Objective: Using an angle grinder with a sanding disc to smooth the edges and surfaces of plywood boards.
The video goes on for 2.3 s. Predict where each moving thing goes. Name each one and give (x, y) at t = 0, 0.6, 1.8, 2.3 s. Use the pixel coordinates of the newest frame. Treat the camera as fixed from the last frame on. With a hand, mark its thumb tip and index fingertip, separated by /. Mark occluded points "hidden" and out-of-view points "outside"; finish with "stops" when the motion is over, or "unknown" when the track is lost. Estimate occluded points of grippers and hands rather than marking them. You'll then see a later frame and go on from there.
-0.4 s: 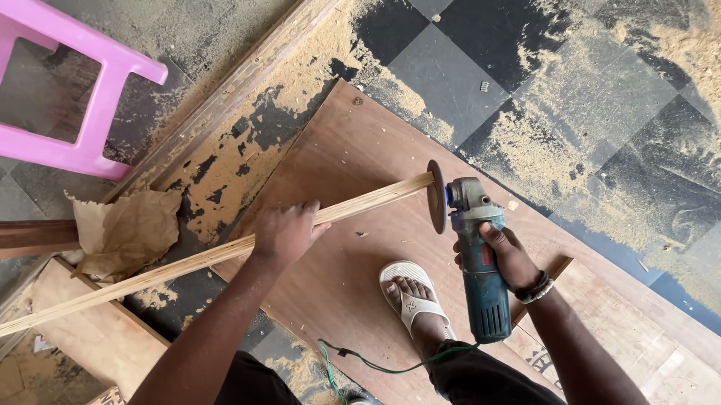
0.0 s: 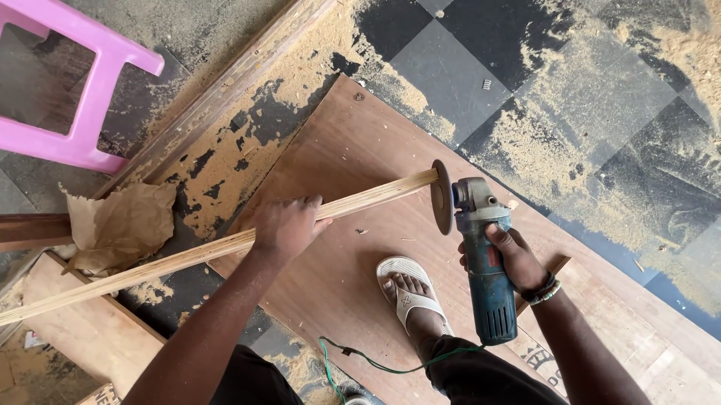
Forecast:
blue angle grinder with sanding disc: (484, 259) (486, 261) (526, 245) (641, 360)
long pale plywood strip: (220, 247) (221, 248) (228, 253) (348, 214)
left hand: (330, 222)/(310, 211) (330, 222)/(311, 212) (329, 231)/(314, 220) (356, 231)/(343, 212)
right hand: (495, 229)/(469, 232) (495, 233)/(471, 232) (557, 231)/(518, 217) (685, 382)/(626, 342)

